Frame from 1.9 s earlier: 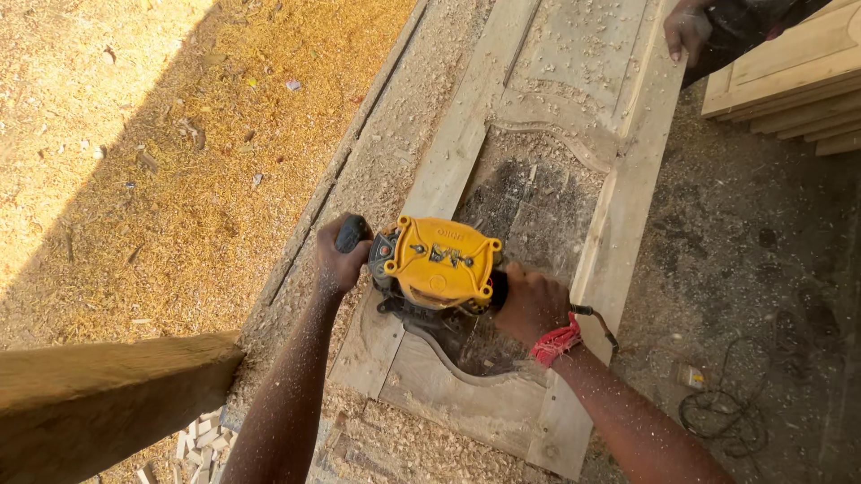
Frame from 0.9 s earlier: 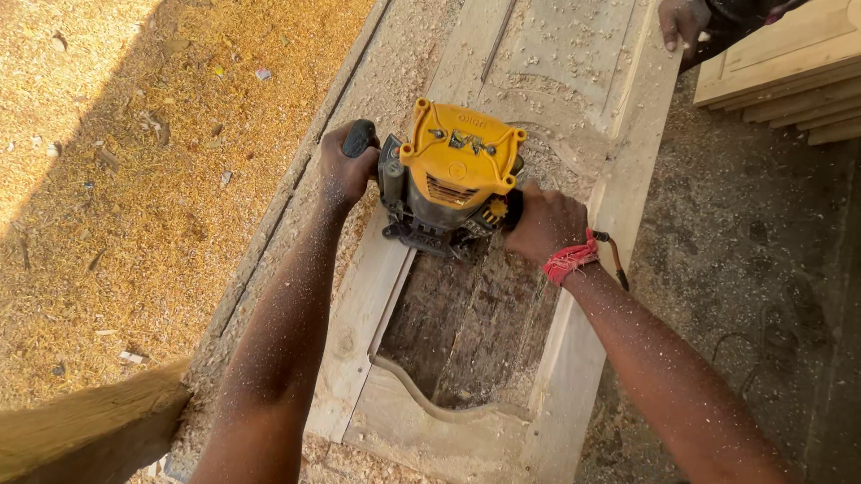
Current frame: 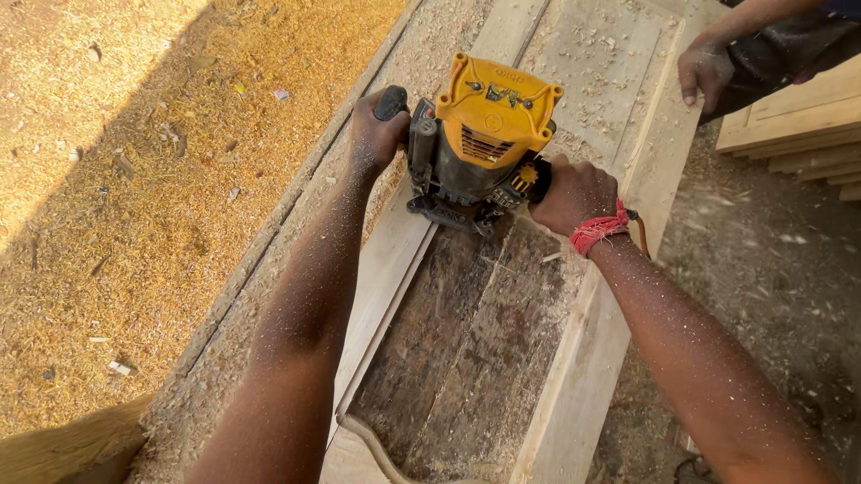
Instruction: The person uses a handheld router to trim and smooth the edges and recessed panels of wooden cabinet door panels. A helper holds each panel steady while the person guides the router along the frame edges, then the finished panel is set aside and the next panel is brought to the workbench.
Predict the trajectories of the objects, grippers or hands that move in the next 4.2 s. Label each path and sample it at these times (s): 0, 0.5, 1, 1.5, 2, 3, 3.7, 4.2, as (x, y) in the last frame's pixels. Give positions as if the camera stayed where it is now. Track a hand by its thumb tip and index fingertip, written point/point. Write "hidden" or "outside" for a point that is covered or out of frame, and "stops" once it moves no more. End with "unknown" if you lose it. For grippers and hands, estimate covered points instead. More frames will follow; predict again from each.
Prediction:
yellow and black handheld router: (478, 145) (485, 140) outside outside outside outside outside outside
left hand: (407, 112)/(404, 112) (419, 105)/(418, 99) outside outside outside unknown
right hand: (532, 196)/(548, 178) (543, 182)/(558, 160) outside outside outside outside outside outside

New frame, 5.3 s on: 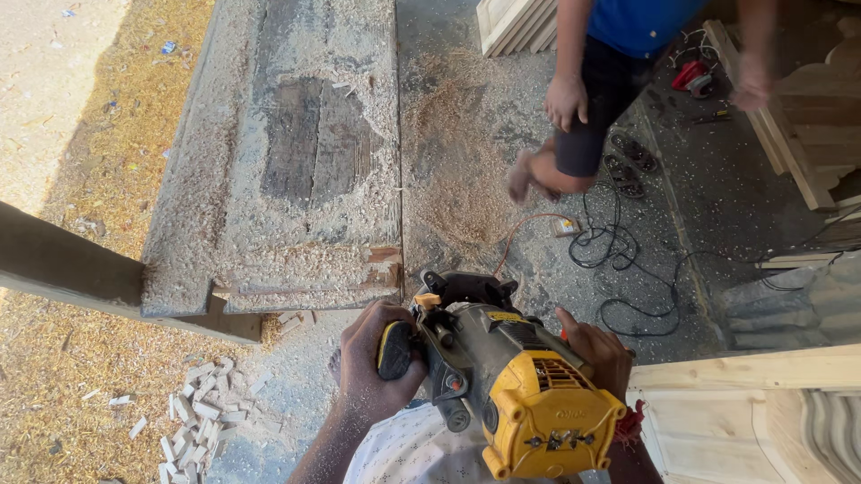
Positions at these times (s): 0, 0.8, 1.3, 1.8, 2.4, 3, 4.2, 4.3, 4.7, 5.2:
yellow and black handheld router: (514, 374) (516, 372) (515, 372) (515, 372) (516, 369) (516, 367) (519, 357) stops
right hand: (556, 338)/(562, 308) (546, 334)/(560, 306) (547, 337)/(561, 305) (549, 337)/(559, 304) (555, 336)/(562, 301) (557, 333)/(562, 302) (560, 328)/(561, 294) stops

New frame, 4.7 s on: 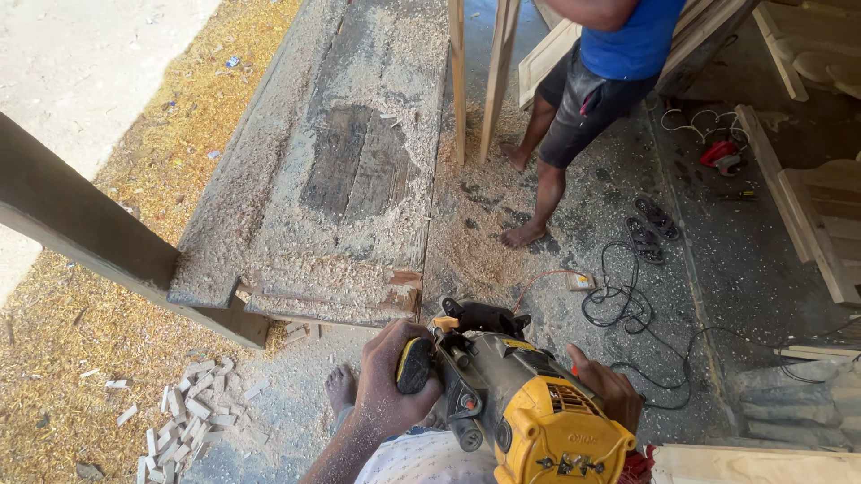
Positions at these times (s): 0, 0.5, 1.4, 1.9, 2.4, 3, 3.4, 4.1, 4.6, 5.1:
yellow and black handheld router: (525, 395) (524, 394) (523, 393) (524, 394) (521, 387) (509, 348) (498, 297) (430, 195) (356, 90) (324, 96)
left hand: (431, 377)/(425, 343) (431, 379)/(424, 346) (429, 383)/(420, 350) (431, 388)/(422, 354) (430, 375)/(423, 342) (428, 332)/(420, 303) (419, 275)/(413, 250) (351, 171)/(346, 160) (309, 89)/(302, 90) (283, 89)/(281, 90)
right hand: (566, 378)/(572, 343) (566, 378)/(575, 340) (563, 375)/(570, 341) (565, 382)/(571, 345) (563, 381)/(568, 341) (552, 348)/(554, 314) (540, 306)/(545, 274) (467, 201)/(467, 166) (388, 96)/(387, 82) (360, 101)/(367, 92)

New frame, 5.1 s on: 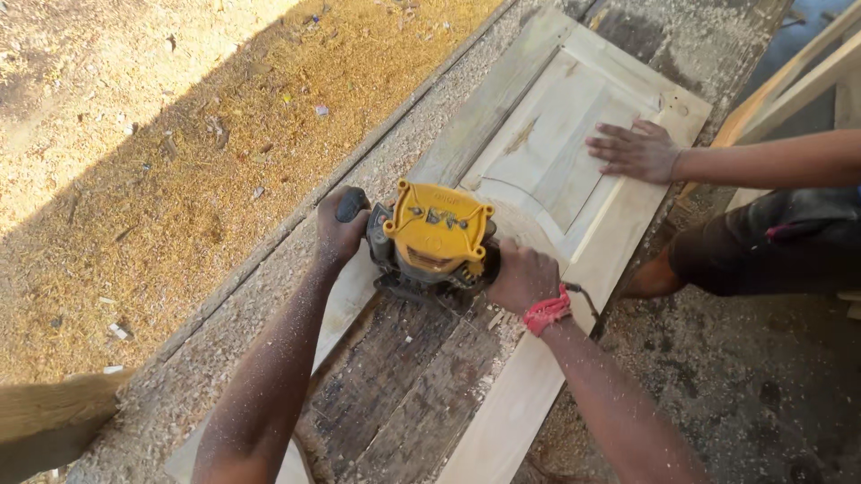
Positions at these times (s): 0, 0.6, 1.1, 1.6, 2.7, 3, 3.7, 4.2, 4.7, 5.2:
yellow and black handheld router: (430, 242) (430, 223) (436, 207) (451, 192) (450, 190) (471, 196) (517, 211) (533, 230) (543, 247) (553, 261)
left hand: (372, 208)/(368, 205) (369, 191)/(371, 189) (373, 173)/(374, 171) (385, 158)/(382, 160) (389, 162)/(386, 160) (409, 170)/(406, 175) (456, 181)/(455, 183) (469, 197)/(466, 200) (474, 215)/(467, 216) (485, 228)/(478, 228)
right hand: (484, 271)/(504, 259) (482, 264)/(502, 251) (483, 254)/(505, 244) (489, 236)/(512, 226) (504, 241)/(523, 223) (526, 246)/(542, 234) (567, 269)/(583, 250) (581, 283)/(600, 268) (591, 296)/(610, 283) (600, 314)/(615, 299)

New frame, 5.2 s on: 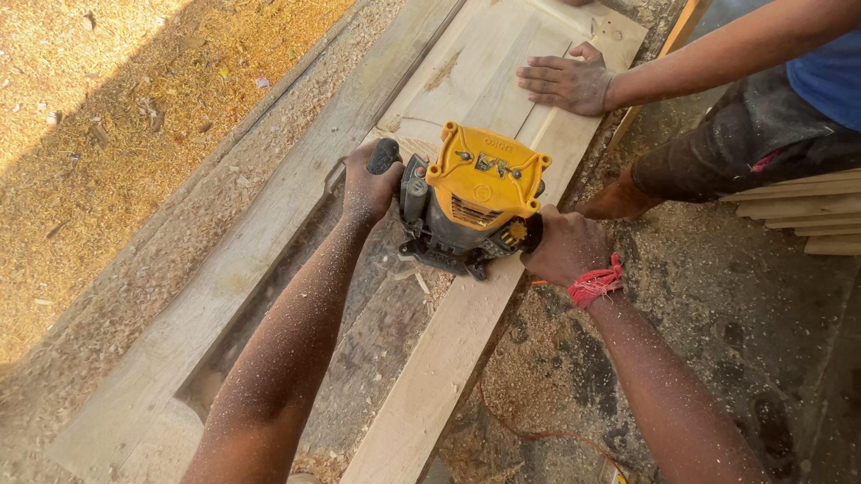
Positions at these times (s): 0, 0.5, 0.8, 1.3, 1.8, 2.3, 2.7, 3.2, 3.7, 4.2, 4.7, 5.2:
yellow and black handheld router: (475, 196) (496, 211) (504, 214) (504, 219) (479, 253) (456, 290) (435, 321) (423, 354) (401, 396) (375, 445) (358, 473) (354, 463)
left hand: (398, 167)/(392, 168) (419, 176)/(410, 175) (427, 178)/(419, 176) (426, 181)/(421, 177) (406, 213)/(407, 199) (379, 254)/(377, 247) (357, 288)/(355, 273) (335, 321)/(331, 309) (308, 369)/(303, 355) (278, 415)/(272, 405) (257, 446)/(253, 435) (236, 472)/(227, 451)
right hand: (529, 249)/(544, 232) (529, 267)/(557, 237) (539, 274)/(560, 245) (534, 279)/(566, 253) (524, 300)/(551, 287) (507, 330)/(532, 321) (485, 362)/(515, 350) (467, 392)/(496, 378) (445, 437)/(479, 420) outside/(450, 466) outside outside/(415, 456)

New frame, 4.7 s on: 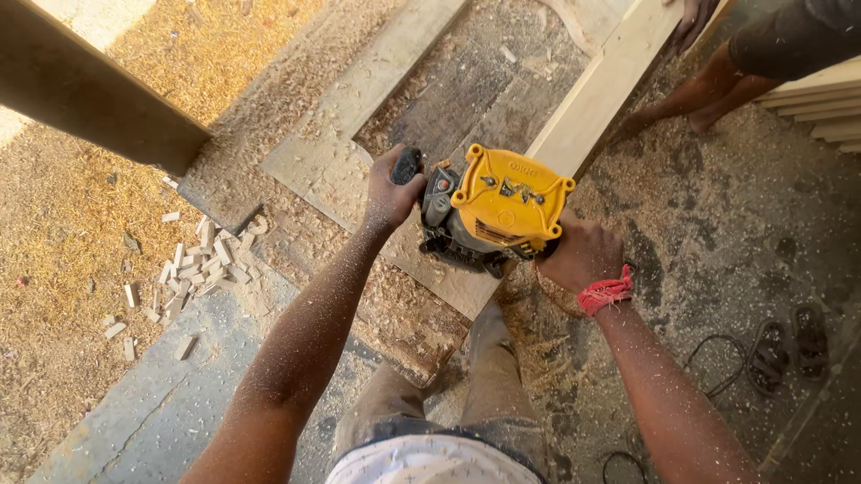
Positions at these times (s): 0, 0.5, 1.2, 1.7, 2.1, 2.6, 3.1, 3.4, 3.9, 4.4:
yellow and black handheld router: (498, 207) (495, 199) (413, 185) (389, 166) (378, 145) (371, 124) (346, 101) (344, 106) (351, 116) (385, 78)
left hand: (419, 179)/(415, 172) (403, 195)/(395, 181) (336, 195)/(328, 190) (310, 180)/(303, 175) (302, 162)/(295, 159) (294, 141)/(287, 136) (269, 107)/(267, 101) (271, 103)/(269, 96) (289, 80)/(288, 77) (330, 37)/(329, 34)
right hand: (534, 245)/(558, 230) (532, 225)/(542, 203) (470, 182)/(482, 164) (445, 167)/(463, 147) (426, 153)/(454, 126) (418, 131)/(446, 109) (408, 112)/(430, 95) (406, 117)/(429, 106) (402, 145)/(427, 136) (438, 118)/(458, 112)

